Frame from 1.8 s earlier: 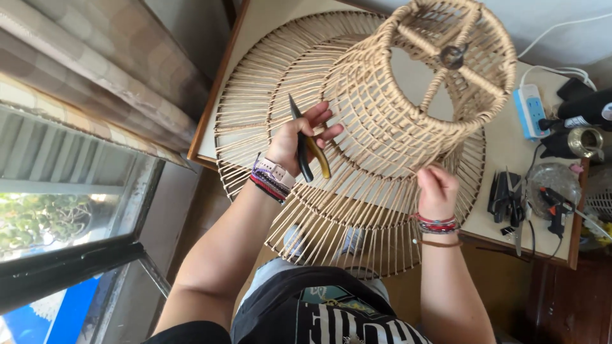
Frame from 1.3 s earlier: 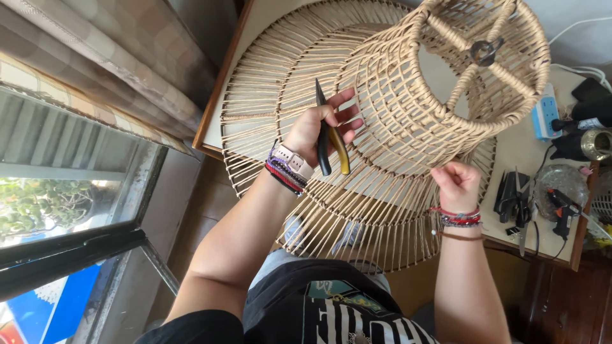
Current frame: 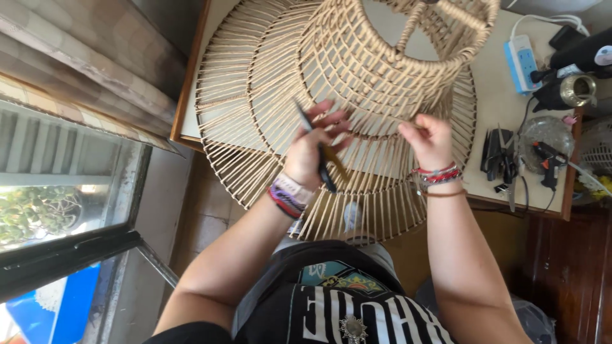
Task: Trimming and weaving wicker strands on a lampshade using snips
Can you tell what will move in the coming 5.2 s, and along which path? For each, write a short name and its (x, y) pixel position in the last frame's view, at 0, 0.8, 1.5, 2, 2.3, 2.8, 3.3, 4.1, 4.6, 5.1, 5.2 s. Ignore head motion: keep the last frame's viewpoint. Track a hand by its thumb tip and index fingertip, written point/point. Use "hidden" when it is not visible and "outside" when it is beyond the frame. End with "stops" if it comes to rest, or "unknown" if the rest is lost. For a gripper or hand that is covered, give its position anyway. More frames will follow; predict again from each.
yellow and black pliers: (320, 148) (294, 103) (296, 49) (283, 122) (286, 143) (246, 134) (292, 144) (348, 152) (345, 139) (403, 176) (390, 168)
woven wicker lampshade: (349, 91) (355, 94) (362, 86) stops
long loose wicker strand: (373, 129) (395, 129) (393, 138) (387, 154) (350, 151) (332, 135) (322, 140) (297, 71) (293, 60) (329, 100) (313, 89)
left hand: (330, 141)/(327, 104) (313, 118)/(308, 94) (291, 80)/(297, 56) (301, 122)/(291, 125) (289, 153)/(286, 143) (249, 141)/(247, 136) (314, 124)/(322, 129) (331, 87)/(326, 87) (334, 86)/(328, 84) (373, 128)/(374, 120) (362, 121)/(357, 121)
right hand: (402, 125)/(412, 130) (412, 154)/(419, 148) (424, 158)/(418, 164) (460, 178)/(461, 172) (397, 171)/(396, 168) (397, 155)/(398, 153) (327, 191)/(330, 177) (348, 180)/(334, 171) (346, 169)/(329, 157) (396, 196)/(401, 183) (386, 192)/(384, 178)

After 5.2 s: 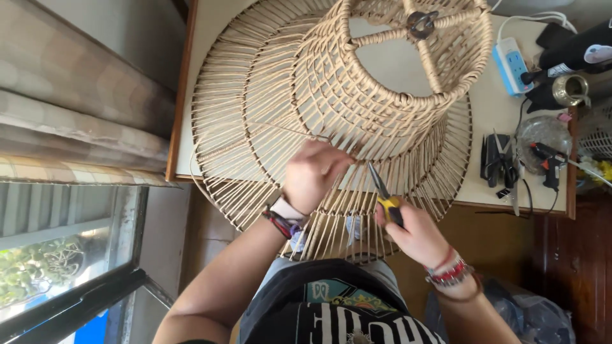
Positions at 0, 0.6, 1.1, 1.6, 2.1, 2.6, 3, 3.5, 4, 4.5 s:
yellow and black pliers: (386, 199) (373, 185) (375, 174) (401, 190) (429, 179) (418, 176) (408, 169) (449, 171) (426, 159) (443, 150)
long loose wicker strand: (301, 135) (286, 131) (295, 132) (315, 144) (314, 146) (321, 145) (320, 144) (342, 156) (330, 146) (318, 143)
left hand: (354, 162)/(349, 163) (339, 148)/(329, 149) (340, 152)/(330, 148) (360, 165)/(356, 164) (379, 165)/(369, 156) (380, 164)/(375, 165) (388, 159)/(377, 166) (417, 163)/(412, 162) (410, 157)/(405, 162) (476, 113)/(454, 68)
right hand: (385, 224)/(382, 209) (384, 209)/(363, 204) (388, 200)/(382, 196) (411, 214)/(398, 209) (432, 194)/(434, 186) (438, 197)/(412, 193) (423, 192)/(407, 188) (459, 195)/(444, 178) (450, 177)/(421, 175) (453, 157)/(453, 150)

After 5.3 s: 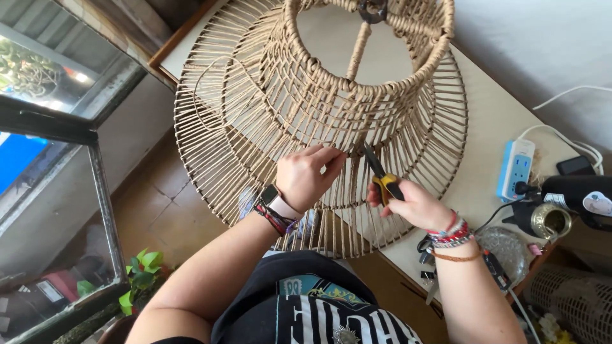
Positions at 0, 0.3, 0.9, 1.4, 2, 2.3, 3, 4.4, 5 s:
yellow and black pliers: (383, 179) (384, 175) (380, 172) (414, 221) (310, 105) (295, 78) (250, 48) (229, 52) (181, 19)
long loose wicker strand: (268, 103) (266, 101) (267, 99) (267, 103) (252, 76) (249, 47) (263, 23) (286, 134) (280, 128)
left hand: (344, 159)/(338, 162) (341, 153)/(336, 157) (369, 143)/(375, 121) (362, 199)/(367, 171) (363, 111)/(359, 91) (349, 97)/(351, 85) (296, 87)/(300, 74) (275, 66)/(296, 45) (224, 35)/(241, 28)
right hand: (388, 203)/(370, 197) (390, 200)/(372, 193) (382, 189)/(382, 180) (395, 228)/(397, 219) (364, 148)/(377, 145) (347, 144)/(361, 146) (332, 186)/(343, 191) (297, 150)/(304, 149) (303, 141)/(306, 167)

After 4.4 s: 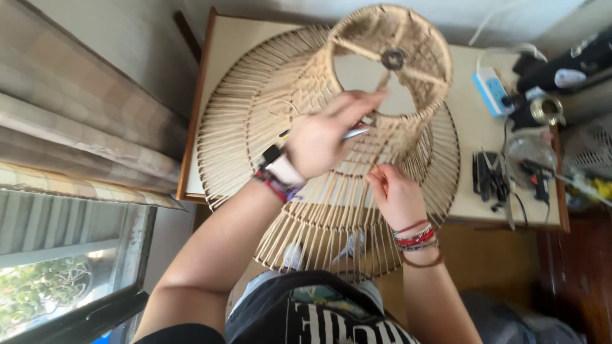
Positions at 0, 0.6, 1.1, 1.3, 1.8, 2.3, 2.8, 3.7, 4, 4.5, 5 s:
yellow and black pliers: (320, 136) (224, 140) (285, 176) (286, 172) (289, 173) (285, 159) (295, 154) (324, 190) (324, 195) (296, 211) (293, 188)
long loose wicker strand: (354, 170) (345, 169) (354, 172) (365, 175) (389, 175) (360, 174) (368, 172) (369, 168) (370, 170) (369, 169) (375, 164)
left hand: (365, 123)/(373, 100) (264, 130)/(271, 118) (320, 169)/(316, 155) (325, 167)/(314, 156) (322, 167)/(313, 161) (289, 135)/(301, 113) (296, 135)/(309, 109) (322, 173)/(323, 139) (320, 177)/(320, 141) (293, 184)/(295, 162) (297, 174)/(295, 146)
right hand: (373, 175)/(376, 172) (372, 166)/(386, 183) (389, 172)/(391, 173) (397, 172)/(406, 176) (417, 182)/(425, 189) (386, 166)/(390, 176) (393, 165)/(398, 180) (383, 159)/(401, 181) (386, 154)/(398, 177) (395, 159)/(405, 158) (398, 158)/(407, 164)

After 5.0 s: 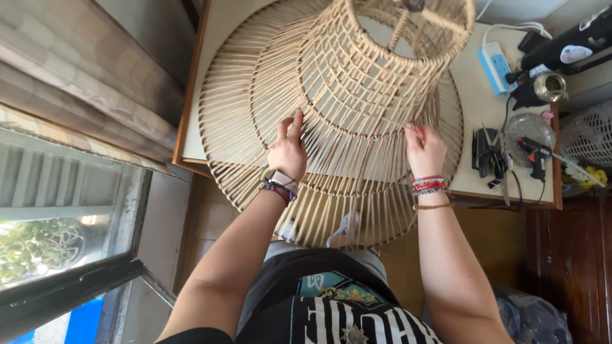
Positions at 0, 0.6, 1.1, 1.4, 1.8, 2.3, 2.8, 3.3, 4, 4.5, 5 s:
yellow and black pliers: (298, 153) (294, 130) (299, 122) (301, 123) (298, 134) (351, 174) (360, 198) (355, 225) (354, 204) (434, 168) (387, 189)
long loose wicker strand: (381, 134) (353, 120) (359, 119) (362, 122) (359, 118) (392, 152) (420, 186) (372, 172) (358, 155) (336, 149) (336, 131)
left hand: (303, 139)/(302, 110) (291, 100)/(300, 78) (305, 98)/(316, 72) (306, 101)/(317, 72) (302, 110)/(313, 82) (366, 170)/(379, 161) (383, 185)/(382, 184) (397, 194)/(396, 184) (352, 156)/(364, 159) (331, 137)/(337, 139) (350, 133)/(348, 133)
right hand: (405, 127)/(413, 134) (375, 130)/(383, 136) (383, 129)/(391, 152) (385, 130)/(390, 153) (383, 133)/(385, 148) (427, 178)/(428, 181) (452, 183)/(452, 182) (415, 185)/(415, 184) (361, 239)/(363, 206) (419, 181)/(417, 164) (399, 213)/(376, 177)

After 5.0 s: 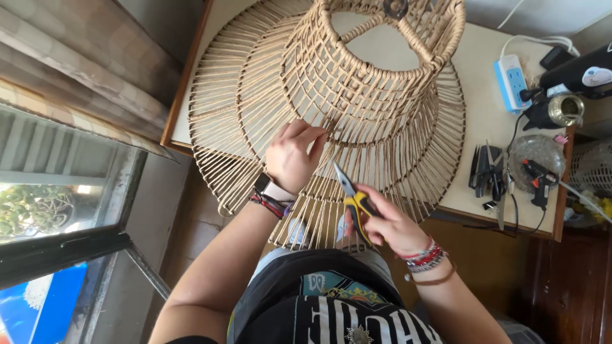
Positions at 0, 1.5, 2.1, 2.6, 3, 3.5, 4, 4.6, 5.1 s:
yellow and black pliers: (356, 199) (388, 183) (375, 165) (432, 171) (403, 159) (409, 151) (431, 155) (421, 149) (450, 136)
long loose wicker strand: (311, 132) (305, 140) (301, 136) (328, 141) (328, 135) (326, 137) (339, 137) (327, 135) (298, 135)
left hand: (325, 136)/(324, 135) (357, 150)/(353, 152) (358, 140)/(346, 145) (395, 152)/(391, 152) (375, 142)/(374, 149) (382, 140)/(377, 143) (406, 139)/(400, 142) (397, 134)/(392, 145) (431, 113)/(413, 96)
right hand: (364, 225)/(346, 185) (391, 206)/(382, 185) (388, 189)/(370, 175) (434, 190)/(432, 173) (422, 181)/(400, 171) (426, 169)/(413, 154) (443, 173)/(425, 158) (442, 166)/(419, 160) (449, 152)/(443, 140)

